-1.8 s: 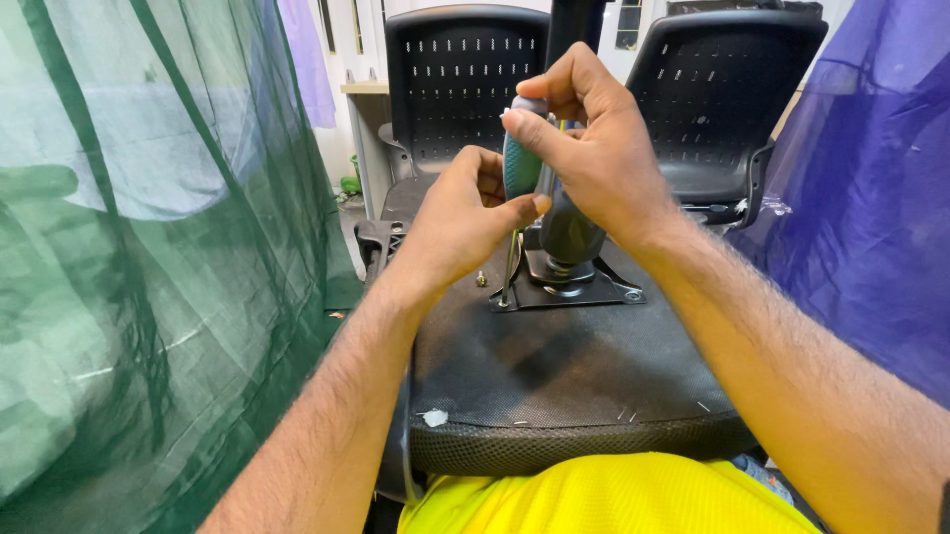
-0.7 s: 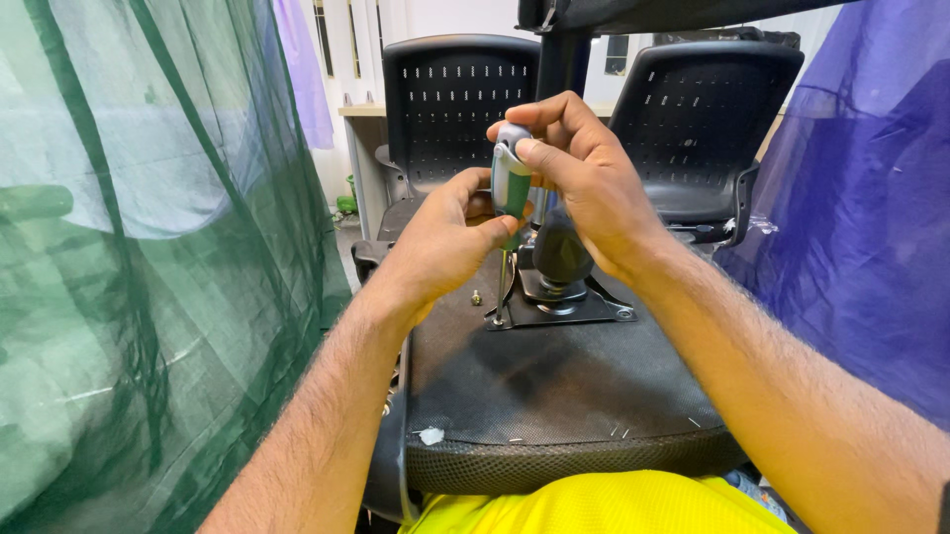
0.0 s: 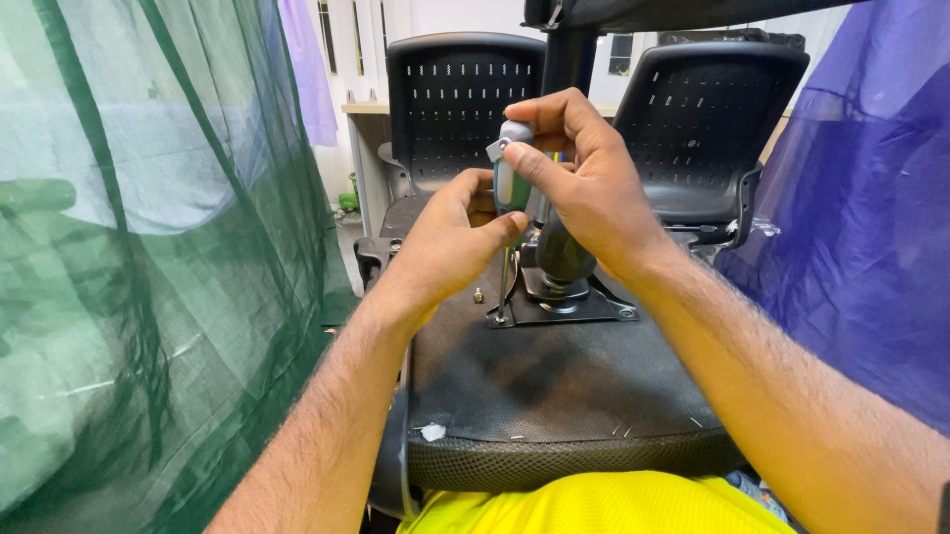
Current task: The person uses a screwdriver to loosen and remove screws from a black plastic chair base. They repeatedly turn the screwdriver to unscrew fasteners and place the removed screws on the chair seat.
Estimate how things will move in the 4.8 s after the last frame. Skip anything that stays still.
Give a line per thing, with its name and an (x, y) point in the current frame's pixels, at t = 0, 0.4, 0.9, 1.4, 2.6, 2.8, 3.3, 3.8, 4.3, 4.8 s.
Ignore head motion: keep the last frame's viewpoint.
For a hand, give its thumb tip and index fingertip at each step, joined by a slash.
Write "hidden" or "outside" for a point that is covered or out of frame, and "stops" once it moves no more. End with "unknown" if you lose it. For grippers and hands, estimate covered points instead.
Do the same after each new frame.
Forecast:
left hand: (524, 217)/(516, 188) (522, 224)/(505, 190) (516, 214)/(510, 183) (524, 219)/(498, 187) (516, 215)/(499, 187) (524, 218)/(491, 195) (509, 208)/(505, 182) (534, 222)/(495, 202) (517, 207)/(507, 177) (531, 216)/(515, 178)
right hand: (511, 154)/(512, 121) (520, 145)/(514, 115) (530, 150)/(519, 116) (494, 173)/(512, 117) (523, 159)/(512, 114) (501, 164)/(514, 116) (529, 150)/(509, 112) (497, 168)/(514, 120) (510, 158)/(516, 114) (513, 166)/(529, 115)

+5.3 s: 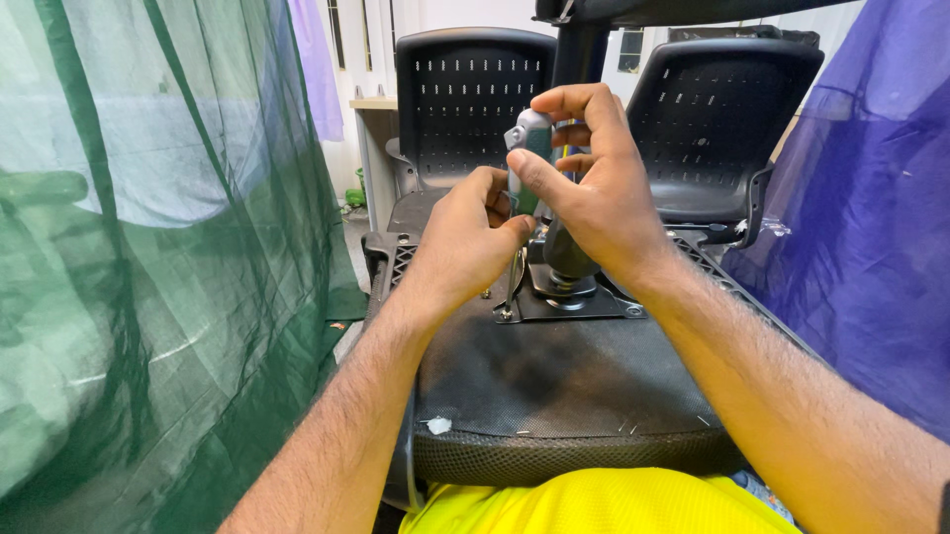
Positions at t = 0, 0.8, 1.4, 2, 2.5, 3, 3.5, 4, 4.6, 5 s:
left hand: (529, 224)/(511, 189) (525, 217)/(513, 172) (530, 216)/(517, 168) (545, 233)/(502, 195) (519, 223)/(520, 169) (548, 227)/(517, 182) (534, 229)/(516, 177) (540, 226)/(519, 179) (544, 240)/(508, 203) (523, 224)/(519, 169)
right hand: (518, 165)/(540, 109) (537, 162)/(535, 107) (536, 163)/(535, 107) (502, 181)/(531, 113) (541, 165)/(533, 103) (506, 183)/(538, 115) (531, 171)/(536, 107) (522, 173)/(531, 112) (502, 181)/(523, 106) (544, 167)/(531, 97)

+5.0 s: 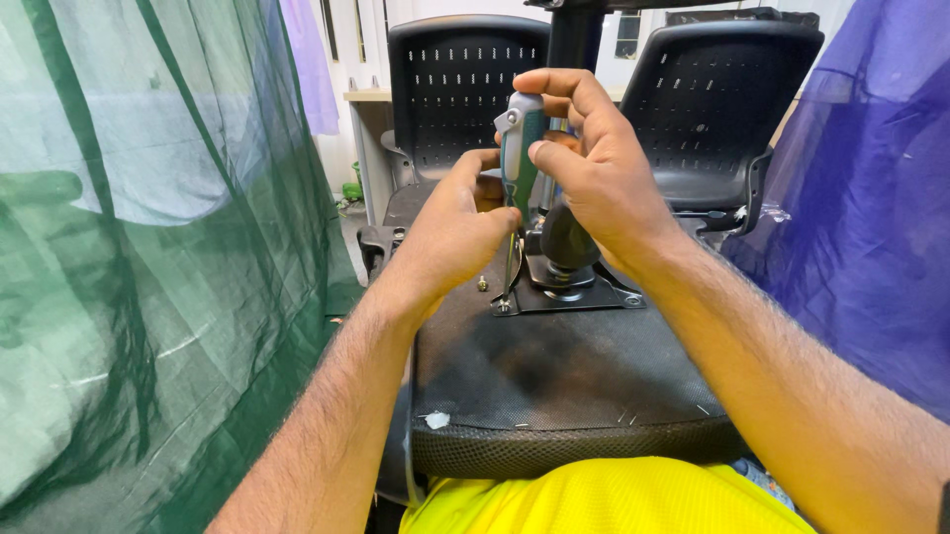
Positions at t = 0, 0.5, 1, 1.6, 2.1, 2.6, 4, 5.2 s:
left hand: (516, 213)/(511, 157) (540, 223)/(500, 183) (515, 202)/(509, 154) (536, 197)/(506, 157) (528, 210)/(498, 158) (520, 198)/(506, 149) (536, 214)/(499, 165) (540, 220)/(497, 173)
right hand: (535, 154)/(520, 82) (492, 170)/(515, 93) (540, 152)/(526, 82) (502, 161)/(520, 87) (504, 164)/(514, 84) (526, 159)/(519, 81) (502, 163)/(528, 84) (496, 176)/(520, 94)

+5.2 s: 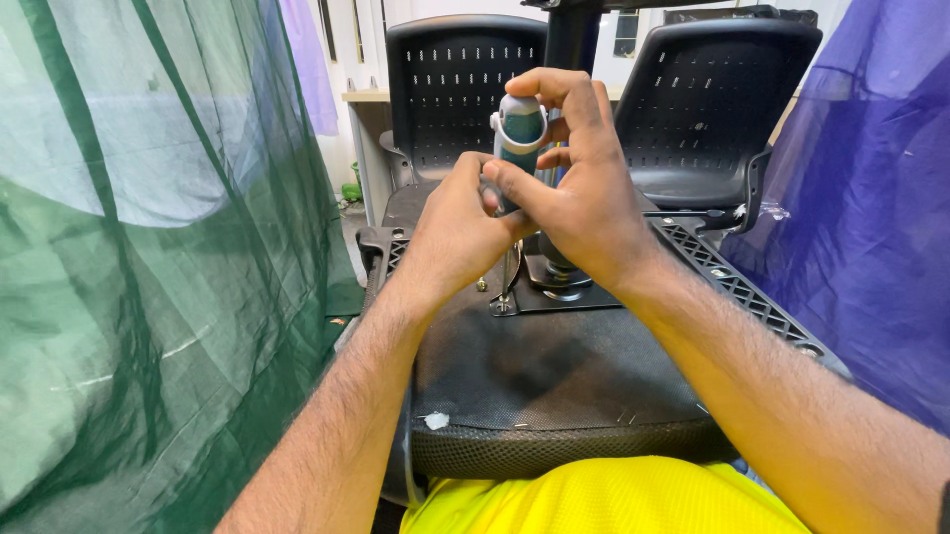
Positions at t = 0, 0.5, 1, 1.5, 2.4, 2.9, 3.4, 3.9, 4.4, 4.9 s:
left hand: (540, 219)/(496, 173) (514, 202)/(506, 147) (537, 206)/(495, 159) (518, 202)/(506, 147) (523, 196)/(510, 149) (534, 184)/(517, 142) (525, 178)/(496, 146) (520, 180)/(507, 131) (539, 184)/(504, 155) (521, 182)/(510, 140)
right hand: (496, 175)/(519, 94) (529, 159)/(526, 78) (512, 164)/(528, 83) (531, 164)/(539, 81) (525, 158)/(528, 86) (512, 160)/(522, 85) (497, 156)/(532, 73) (533, 142)/(529, 70) (512, 148)/(551, 80) (540, 136)/(525, 76)

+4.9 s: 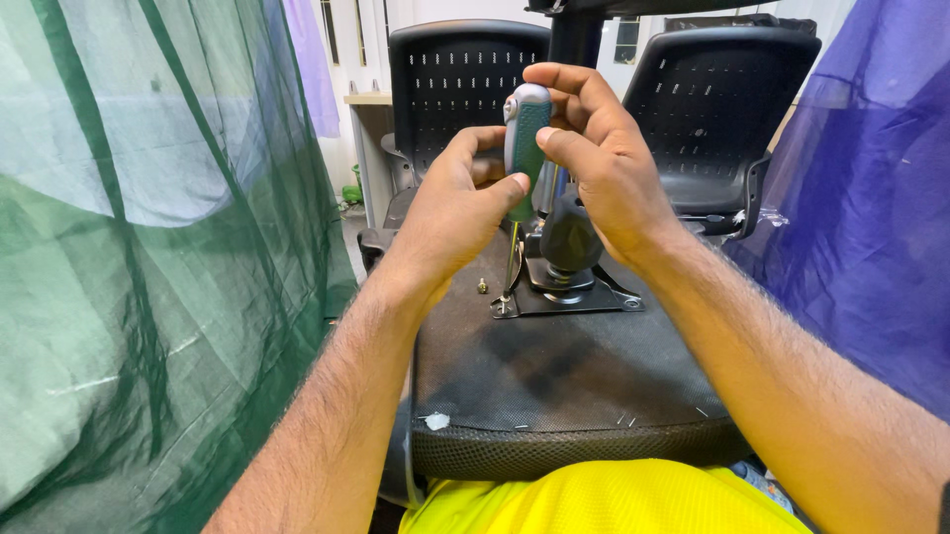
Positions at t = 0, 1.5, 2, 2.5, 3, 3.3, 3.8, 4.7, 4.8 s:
left hand: (523, 181)/(512, 139) (540, 184)/(507, 154) (532, 177)/(521, 151) (525, 173)/(515, 143) (536, 178)/(506, 152) (541, 177)/(506, 148) (533, 164)/(513, 136) (531, 172)/(517, 143) (534, 174)/(512, 142)
right hand: (542, 135)/(528, 75) (513, 146)/(531, 77) (516, 146)/(542, 75) (541, 136)/(535, 77) (501, 159)/(537, 80) (513, 145)/(527, 78) (508, 153)/(538, 74) (522, 134)/(550, 67) (501, 136)/(545, 69)

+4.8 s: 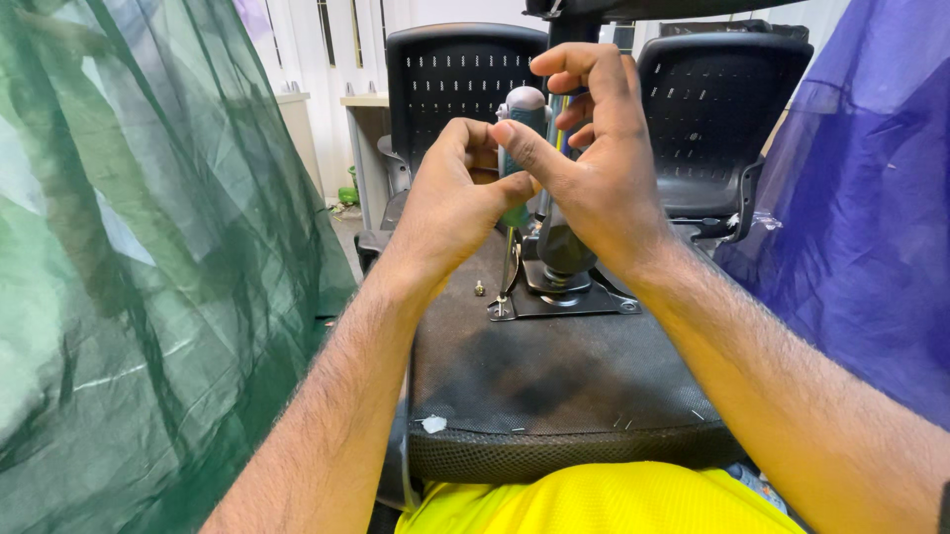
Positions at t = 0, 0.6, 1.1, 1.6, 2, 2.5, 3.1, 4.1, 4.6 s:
green and grey screwdriver: (517, 177) (520, 173) (524, 172) (517, 172) (522, 177) (526, 173) (526, 174) (535, 172) (538, 170)
left hand: (532, 176)/(510, 144) (526, 169)/(531, 139) (543, 182)/(517, 144) (524, 165)/(524, 133) (541, 182)/(509, 149) (528, 172)/(535, 138) (545, 186)/(519, 151) (546, 184)/(524, 154) (538, 171)/(537, 136)
right hand: (500, 138)/(544, 71) (530, 118)/(522, 68) (505, 133)/(543, 80) (555, 112)/(525, 79) (495, 138)/(534, 88) (550, 112)/(537, 79) (504, 135)/(542, 90) (522, 126)/(560, 76) (573, 108)/(560, 73)

